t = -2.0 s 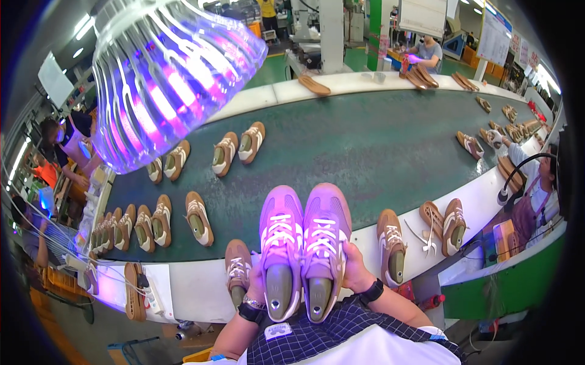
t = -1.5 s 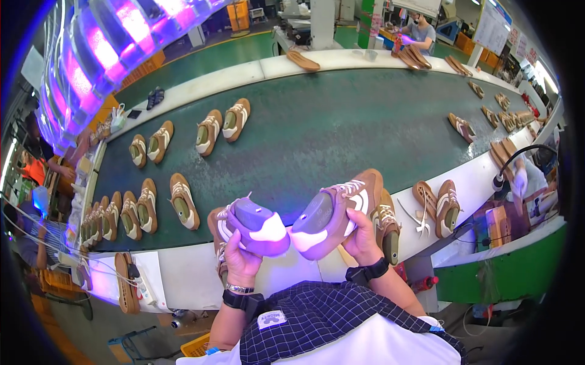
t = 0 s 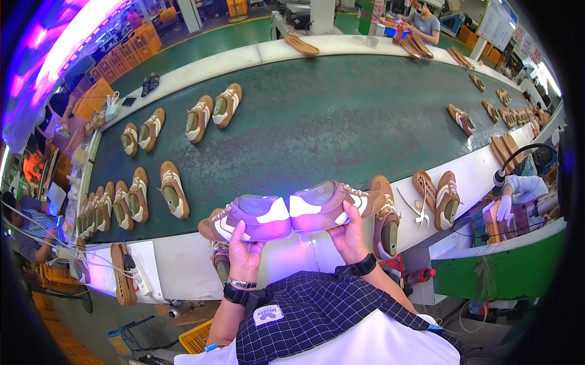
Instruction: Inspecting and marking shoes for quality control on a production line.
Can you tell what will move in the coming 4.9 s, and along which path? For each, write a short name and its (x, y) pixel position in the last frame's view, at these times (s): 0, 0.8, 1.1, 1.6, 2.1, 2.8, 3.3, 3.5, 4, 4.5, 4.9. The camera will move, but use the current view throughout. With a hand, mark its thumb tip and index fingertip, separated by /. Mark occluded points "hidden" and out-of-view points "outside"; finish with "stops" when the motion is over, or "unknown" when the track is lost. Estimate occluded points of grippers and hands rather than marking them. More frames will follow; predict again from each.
tan sneaker with white stripes: (247, 220) (243, 223) (222, 194) (190, 186) stops
tan sneaker with white stripes: (335, 206) (337, 208) (334, 227) (330, 227) (269, 130) stops
tan sneaker with white stripes: (220, 257) (220, 257) (220, 257) (220, 257) (249, 250) (223, 252) (251, 244) (248, 245) (250, 228) (251, 214) (252, 207)
tan sneaker with white stripes: (385, 222) (385, 222) (385, 222) (385, 222) (385, 222) (385, 215) (290, 238) (289, 238) (284, 219) (283, 208) (283, 200)
left hand: (241, 222)/(244, 215) (244, 227)/(245, 217) (208, 196)/(223, 185) (195, 235)/(194, 232) (221, 262)/(215, 252) (236, 265)/(219, 247) (268, 256)/(251, 239) (245, 246)/(248, 242) (251, 228)/(263, 222) (246, 219)/(261, 212) (243, 206)/(260, 199)
right hand: (347, 203)/(336, 195) (348, 205)/(338, 196) (347, 216)/(330, 215) (343, 227)/(328, 228) (281, 153)/(282, 149) (386, 238)/(394, 215) (291, 263)/(309, 236) (297, 245)/(308, 237) (301, 219)/(284, 223) (298, 207)/(284, 211) (294, 189)/(276, 191)

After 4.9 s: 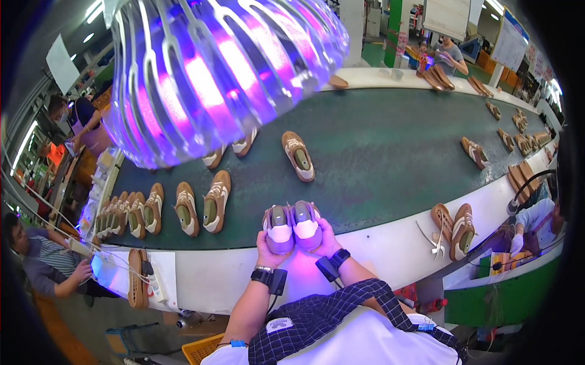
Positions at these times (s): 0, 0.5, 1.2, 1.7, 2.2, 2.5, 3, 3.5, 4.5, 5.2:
tan sneaker with white stripes: (279, 229) (266, 236) (272, 242) (273, 242) (271, 241) (273, 242) (261, 271) (257, 263) stops
tan sneaker with white stripes: (306, 225) (346, 226) (352, 238) (353, 239) (355, 238) (345, 241) (343, 269) (354, 246) (367, 254) (348, 262)
left hand: (265, 229)/(283, 223) (265, 241)/(273, 231) (274, 244)/(283, 235) (276, 245)/(285, 236) (276, 246)/(284, 239) (268, 249)/(277, 234) (255, 281)/(234, 257) (345, 266)/(345, 225) (343, 273)/(354, 228) (330, 285)/(324, 236)
right hand: (316, 217)/(299, 217) (343, 228)/(334, 222) (349, 238)/(335, 233) (349, 238)/(337, 235) (349, 240)/(338, 236) (355, 238)/(335, 235) (357, 263)/(331, 264) (358, 272)/(361, 269) (348, 275)/(364, 235) (334, 283)/(344, 247)

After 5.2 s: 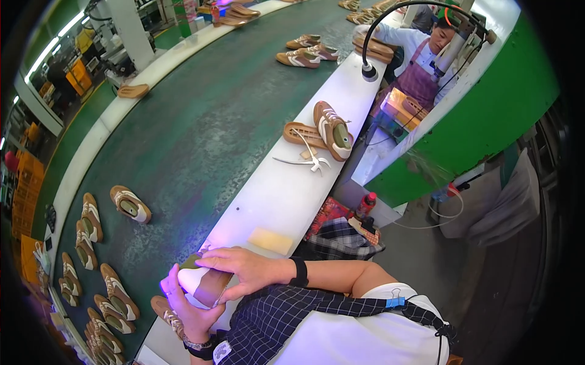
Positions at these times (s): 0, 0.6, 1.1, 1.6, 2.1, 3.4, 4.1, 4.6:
tan sneaker with white stripes: (205, 279) (205, 266) (206, 260) (215, 259) (210, 267) (201, 279) stops
thin silver marking pen: hidden hidden (305, 138) (291, 127) (217, 216) (182, 231) (182, 227) (185, 226)
left hand: (225, 298)/(173, 267) (226, 281)/(182, 261) (228, 281)/(184, 260) (231, 270)/(201, 250) (230, 276)/(197, 264) (221, 286)/(188, 279) (219, 284)/(188, 276) (219, 282)/(188, 274)
right hand: (224, 296)/(200, 260) (309, 133)/(309, 132) (311, 134)/(311, 133) (288, 113)/(297, 120) (205, 231)/(199, 232) (182, 252)/(185, 254) (182, 249)/(185, 250) (183, 248)/(185, 249)

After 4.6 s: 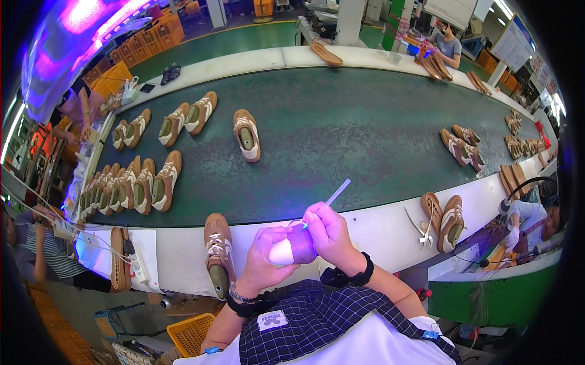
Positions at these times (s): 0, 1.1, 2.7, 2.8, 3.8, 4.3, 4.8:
thin silver marking pen: (327, 203) (330, 206) (336, 208) (336, 208) (339, 214) stops

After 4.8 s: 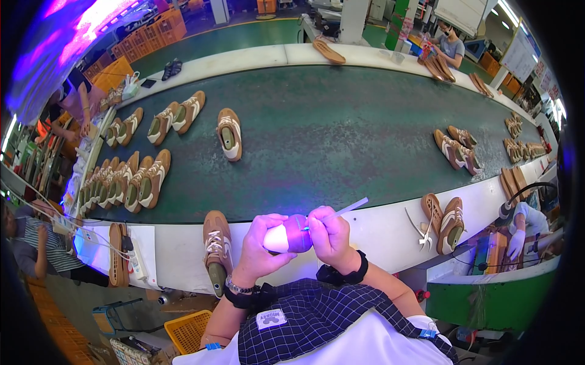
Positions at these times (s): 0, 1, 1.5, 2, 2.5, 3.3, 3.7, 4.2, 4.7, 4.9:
tan sneaker with white stripes: hidden hidden (286, 233) (285, 232) (283, 231) (286, 236) (283, 235) (301, 240) (317, 245) (310, 255)
thin silver marking pen: (336, 214) (338, 223) (338, 224) (338, 226) (333, 245) (337, 216) (335, 215) (337, 220) hidden hidden
right hand: (311, 221)/(309, 221) (314, 227)/(309, 228) (311, 228)/(310, 227) (310, 230)/(309, 229) (311, 243)/(310, 243) (312, 223)/(309, 226) (310, 223)/(307, 227) (314, 228)/(310, 231) (328, 236)/(311, 239) (320, 252)/(303, 239)

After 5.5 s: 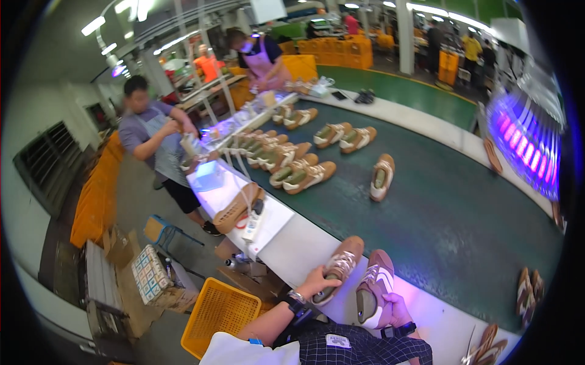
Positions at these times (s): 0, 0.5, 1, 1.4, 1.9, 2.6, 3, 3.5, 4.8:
tan sneaker with white stripes: (337, 270) (337, 271) (358, 269) (373, 252) (355, 258) (370, 265) (371, 266) (367, 264) (376, 259)
tan sneaker with white stripes: (375, 289) (369, 277) (387, 287) (438, 287) (438, 281) (440, 295) (439, 298) (439, 299) (440, 294)
left hand: (338, 282)/(327, 269) (332, 260)/(342, 266) (352, 266)/(364, 268) (366, 262)/(377, 255) (350, 258)/(357, 253) (366, 264)/(370, 260) (367, 265)/(371, 260) (365, 266)/(370, 260) (373, 258)/(377, 255)
right hand: (384, 296)/(373, 290) (377, 285)/(366, 274) (392, 294)/(383, 282) (430, 308)/(430, 288) (433, 287)/(427, 278) (432, 298)/(427, 290) (431, 300)/(427, 292) (428, 303)/(425, 294) (434, 296)/(428, 289)

